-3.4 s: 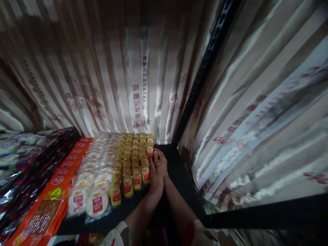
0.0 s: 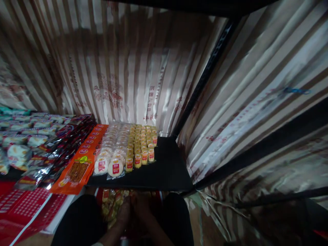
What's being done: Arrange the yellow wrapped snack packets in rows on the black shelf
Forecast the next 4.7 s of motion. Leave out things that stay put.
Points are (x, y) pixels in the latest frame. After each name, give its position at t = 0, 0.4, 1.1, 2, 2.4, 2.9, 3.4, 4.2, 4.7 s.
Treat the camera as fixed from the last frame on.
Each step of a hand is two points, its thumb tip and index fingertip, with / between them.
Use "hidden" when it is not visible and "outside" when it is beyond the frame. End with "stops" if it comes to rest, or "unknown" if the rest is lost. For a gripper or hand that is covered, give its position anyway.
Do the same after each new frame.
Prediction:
yellow wrapped snack packet: hidden hidden (130, 201) (143, 207) (151, 191) (163, 166) (162, 148) (156, 144) (156, 142)
left hand: (129, 203)/(133, 197) (127, 206)/(130, 199) (125, 205)/(129, 198) (135, 206)/(139, 193) (143, 200)/(148, 186) (162, 177)/(164, 171) (166, 160)/(166, 154) (163, 153)/(159, 148) (162, 151)/(159, 145)
right hand: (136, 196)/(131, 196) (133, 195)/(128, 196) (134, 202)/(129, 193) (144, 208)/(141, 201) (153, 193)/(152, 186) (164, 171)/(164, 166) (163, 153)/(162, 150) (157, 148)/(157, 147) (158, 146)/(156, 142)

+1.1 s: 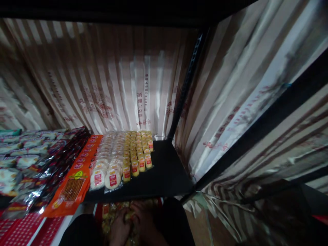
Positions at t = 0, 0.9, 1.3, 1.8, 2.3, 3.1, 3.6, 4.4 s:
yellow wrapped snack packet: (130, 216) (142, 223) (148, 203) (160, 174) (158, 154) (152, 150) stops
left hand: (126, 221)/(129, 212) (134, 222)/(137, 207) (140, 214)/(145, 198) (159, 186)/(161, 179) (163, 166)/(162, 159) (159, 159)/(156, 153) (158, 157)/(155, 151) (162, 182)/(160, 171)
right hand: (135, 217)/(129, 207) (143, 223)/(140, 215) (150, 205)/(150, 197) (161, 178)/(161, 173) (159, 159)/(158, 155) (153, 154)/(154, 153) (154, 152)/(152, 148) (158, 172)/(157, 165)

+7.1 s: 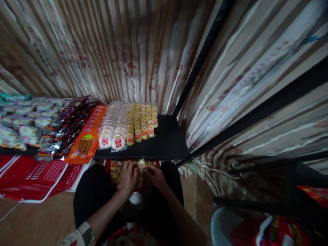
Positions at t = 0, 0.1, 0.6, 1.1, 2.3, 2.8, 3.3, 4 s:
yellow wrapped snack packet: (141, 165) (144, 164) (146, 159) (157, 153) (156, 125) stops
left hand: (135, 168)/(137, 164) (139, 167)/(141, 163) (149, 160)/(147, 155) (157, 153)/(154, 147) (160, 144)/(159, 135) (160, 144)/(159, 135) (160, 145)/(161, 138) (136, 172)/(138, 170)
right hand: (145, 170)/(143, 167) (147, 169)/(145, 166) (154, 163)/(150, 160) (160, 154)/(158, 151) (158, 127)/(159, 125) (158, 127)/(158, 126) (161, 127)/(161, 126) (139, 167)/(136, 164)

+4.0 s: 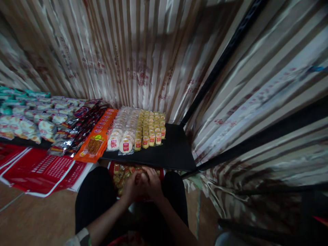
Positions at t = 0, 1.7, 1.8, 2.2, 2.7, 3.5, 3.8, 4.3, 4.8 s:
yellow wrapped snack packet: hidden hidden hidden hidden (146, 172) (166, 156) (169, 147) (166, 136) (164, 137)
right hand: (144, 174)/(141, 170) (146, 172)/(142, 172) (147, 172)/(143, 171) (144, 177)/(144, 178) (150, 174)/(152, 168) (168, 160)/(168, 152) (171, 150)/(171, 144) (169, 139)/(169, 134) (166, 139)/(165, 134)

